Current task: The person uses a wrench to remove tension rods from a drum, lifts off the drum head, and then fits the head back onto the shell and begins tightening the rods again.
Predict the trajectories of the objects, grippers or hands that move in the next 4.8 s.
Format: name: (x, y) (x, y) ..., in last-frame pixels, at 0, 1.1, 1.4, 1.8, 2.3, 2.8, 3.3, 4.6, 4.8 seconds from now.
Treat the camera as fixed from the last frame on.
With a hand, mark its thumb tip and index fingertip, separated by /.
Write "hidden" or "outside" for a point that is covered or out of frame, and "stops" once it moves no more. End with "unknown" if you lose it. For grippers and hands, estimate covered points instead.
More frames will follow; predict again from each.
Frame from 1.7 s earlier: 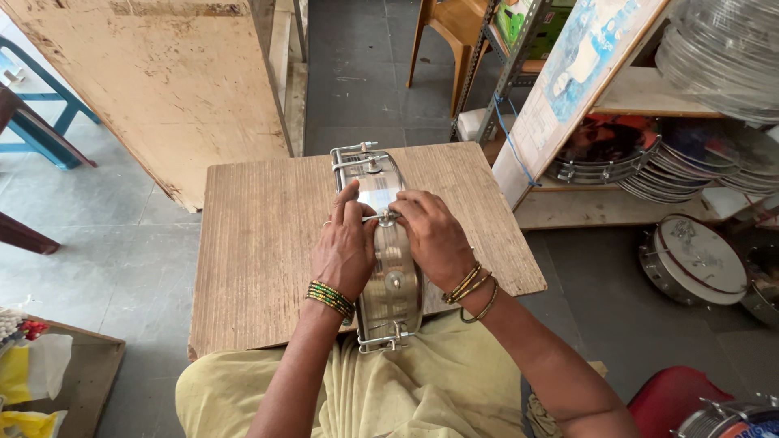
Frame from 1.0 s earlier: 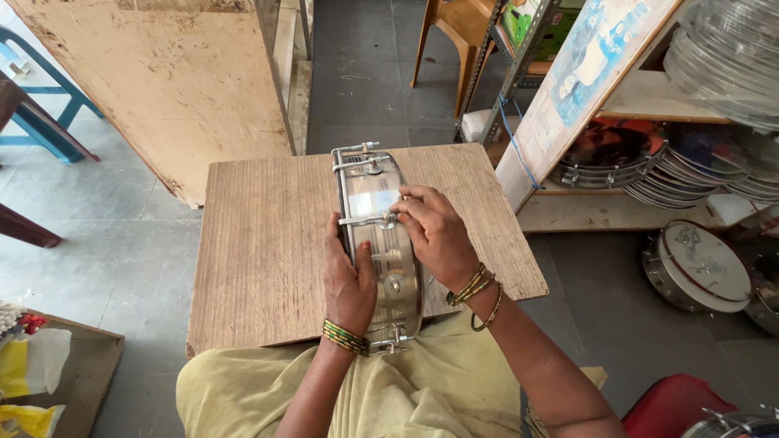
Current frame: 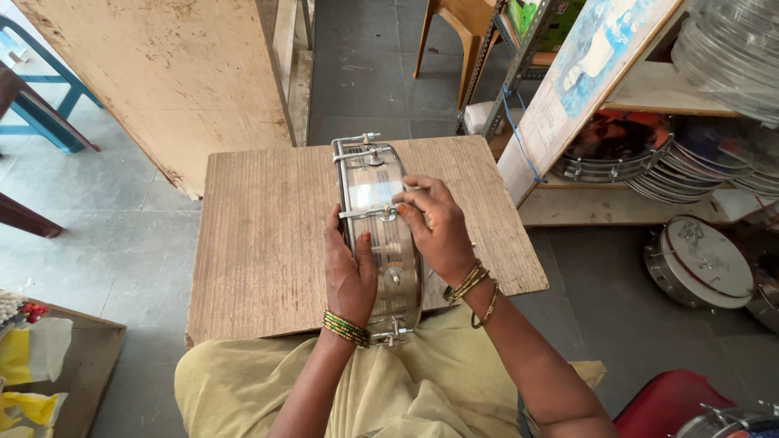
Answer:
hooked metal tension rod: (369, 213) (364, 212) (365, 210) (363, 215) (386, 210) (394, 184) (365, 195) (437, 244) (437, 244)
left hand: (361, 234)/(332, 204) (356, 235)/(328, 205) (356, 234)/(327, 205) (359, 236)/(332, 210) (357, 243)/(344, 207) (351, 253)/(360, 206) (353, 250)/(359, 205) (353, 240)/(361, 211) (351, 242)/(331, 206)
right hand: (400, 208)/(399, 198) (396, 206)/(392, 198) (400, 210)/(401, 187) (392, 216)/(387, 193) (412, 201)/(408, 187) (412, 166)/(409, 152) (371, 176)/(351, 151) (429, 289)/(428, 286) (429, 291)/(430, 291)

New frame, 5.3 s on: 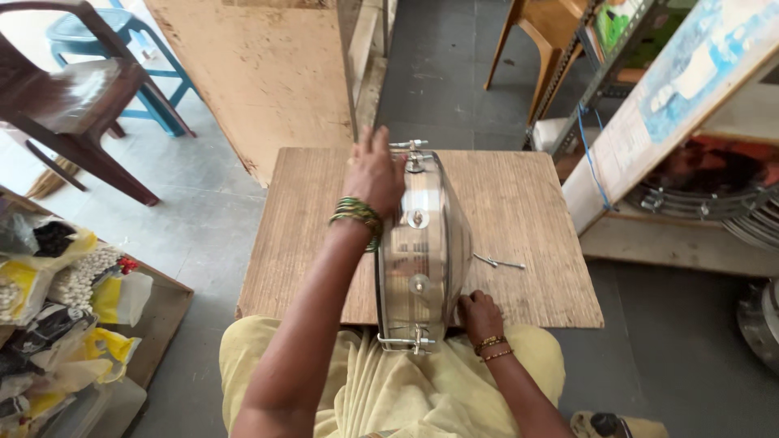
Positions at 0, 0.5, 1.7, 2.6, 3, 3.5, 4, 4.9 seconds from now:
steel drum: (416, 247) (415, 259) (398, 269) (419, 264) (414, 267) (412, 259) stops
steel wrench: hidden hidden hidden (500, 296) (502, 273) (458, 202) (418, 196) (421, 244)
left hand: (403, 152)/(385, 130) (391, 185)/(391, 176) (391, 228)/(380, 239) (413, 202)/(391, 172) (403, 204)/(386, 172) (395, 207)/(387, 168) (398, 212)/(390, 174) (409, 213)/(413, 173)
right hand: (464, 308)/(462, 301) (464, 297)/(468, 294) (444, 324)/(437, 319) (509, 272)/(499, 265) (500, 263)/(497, 252) (479, 173)/(477, 158) (426, 164)/(426, 158) (437, 245)/(438, 243)

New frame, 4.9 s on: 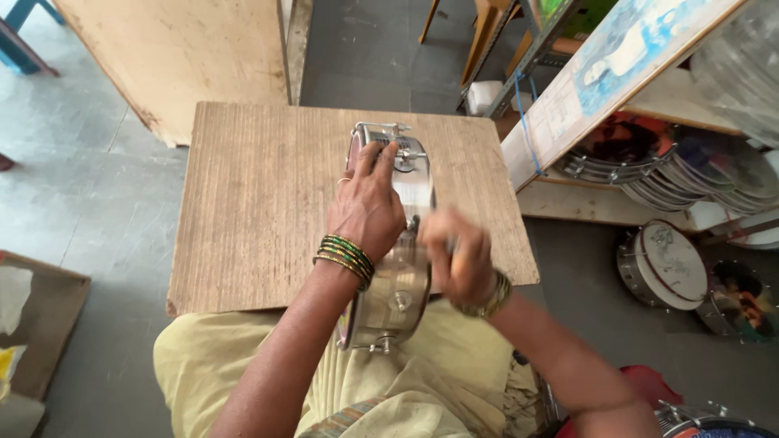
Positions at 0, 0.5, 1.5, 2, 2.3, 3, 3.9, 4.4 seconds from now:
steel wrench: (426, 234) (441, 269) (420, 175) (421, 251) (479, 229) (437, 172) (431, 182) (426, 264)
left hand: (385, 190)/(388, 145) (387, 184)/(393, 139) (385, 189)/(389, 142) (388, 185)/(398, 144) (395, 184)/(403, 142) (395, 186)/(404, 142) (396, 190)/(406, 146) (388, 186)/(400, 144)
right hand: (427, 229)/(431, 228) (425, 291)/(428, 301) (410, 133)/(406, 134) (411, 269)/(405, 271) (485, 237)/(495, 233) (429, 168)/(426, 157) (428, 136)/(424, 144) (412, 303)/(411, 305)

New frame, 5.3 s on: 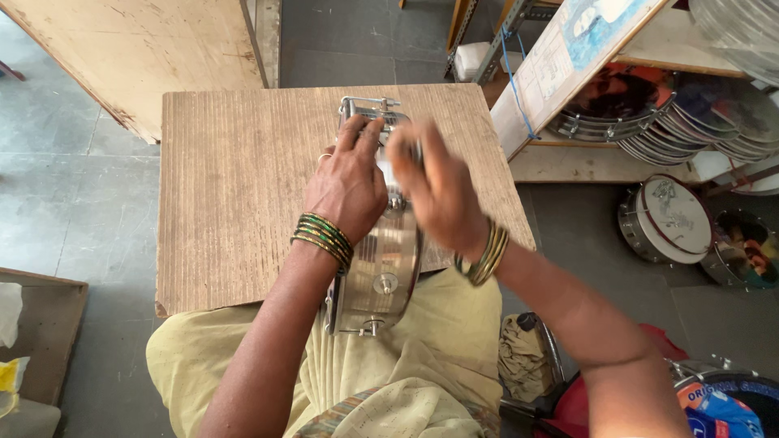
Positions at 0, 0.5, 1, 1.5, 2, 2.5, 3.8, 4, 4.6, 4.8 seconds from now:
steel wrench: (413, 164) (444, 164) (402, 145) (393, 249) (417, 147) (396, 221) (428, 256) (435, 164) (407, 172) (389, 248)
left hand: (369, 167)/(375, 116) (360, 167)/(369, 118) (361, 166)/(369, 118) (358, 167)/(367, 118) (365, 166)/(373, 116) (360, 165)/(368, 118) (363, 168)/(372, 120) (363, 166)/(371, 119) (357, 165)/(367, 119) (352, 165)/(362, 119)
right hand: (399, 150)/(394, 145) (466, 125)/(457, 120) (391, 100)/(385, 107) (390, 283)/(383, 288) (413, 97)/(408, 102) (376, 257)/(376, 250) (402, 272)/(402, 283) (444, 122)/(435, 115) (388, 183)/(388, 171) (375, 293)/(373, 297)

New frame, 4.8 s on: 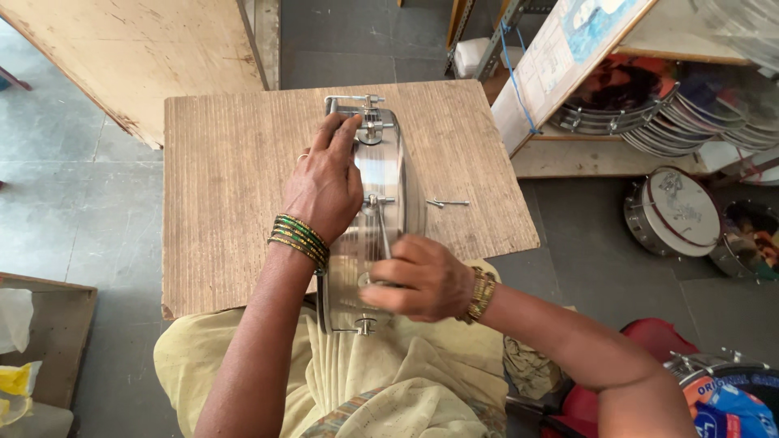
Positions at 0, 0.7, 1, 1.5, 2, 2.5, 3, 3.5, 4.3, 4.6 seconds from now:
steel wrench: (385, 241) (385, 141) (362, 202) (440, 213) (430, 244) (430, 250) (431, 261) stops
hooked metal tension rod: (379, 200) (379, 200) (379, 200) (379, 200) (361, 197) (358, 200) (361, 200) (352, 196) (351, 196) (363, 198)
left hand: (346, 160)/(354, 114) (349, 161)/(356, 113) (336, 163)/(343, 112) (365, 153)/(354, 120) (347, 205)/(323, 159) (350, 209)/(304, 161) (350, 209)/(306, 164) (345, 207)/(302, 172) (343, 205)/(318, 179) (352, 206)/(324, 178)
right hand: (371, 285)/(369, 289) (368, 96)/(358, 104) (370, 235)/(369, 232) (441, 218)/(443, 215) (427, 213)/(426, 199) (382, 204)/(377, 180) (391, 199)/(384, 183) (384, 205)/(388, 188) (376, 240)/(381, 186) (371, 211)/(388, 157)

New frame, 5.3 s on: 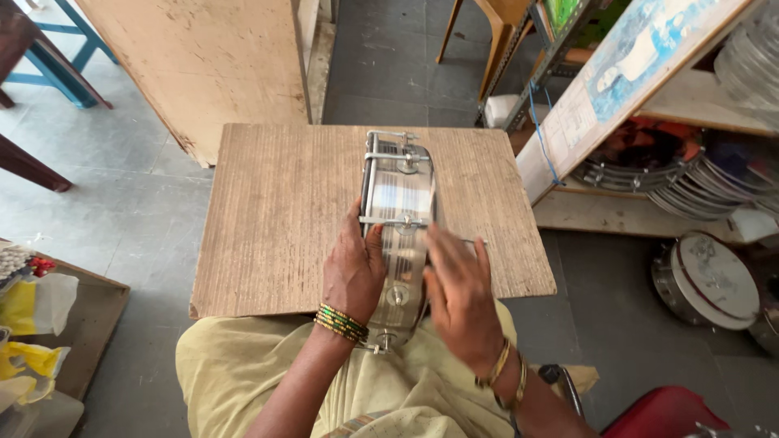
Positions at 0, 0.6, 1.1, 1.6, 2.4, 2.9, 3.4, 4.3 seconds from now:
steel drum: (397, 241) (398, 241) (392, 239) (390, 241) (387, 235) (379, 231) (367, 244) (363, 258)
steel wrench: (443, 283) (443, 283) (443, 283) (443, 283) (443, 283) (443, 283) (411, 311) (415, 311)
hooked metal tension rod: (392, 221) (393, 220) (424, 217) (397, 191) (468, 234) (455, 238) (443, 241) (443, 241)
left hand: (377, 225)/(359, 195) (378, 227)/(359, 209) (364, 230)/(354, 209) (365, 248)/(390, 211) (352, 239)/(371, 213) (345, 250)/(363, 215) (345, 226)/(335, 189) (354, 178)/(355, 168)
right hand: (427, 270)/(429, 228) (423, 229)/(423, 210) (446, 219)/(450, 209) (396, 178)/(389, 159) (474, 229)/(473, 222) (453, 285)/(452, 284) (440, 286)/(442, 279) (444, 295)/(450, 286)

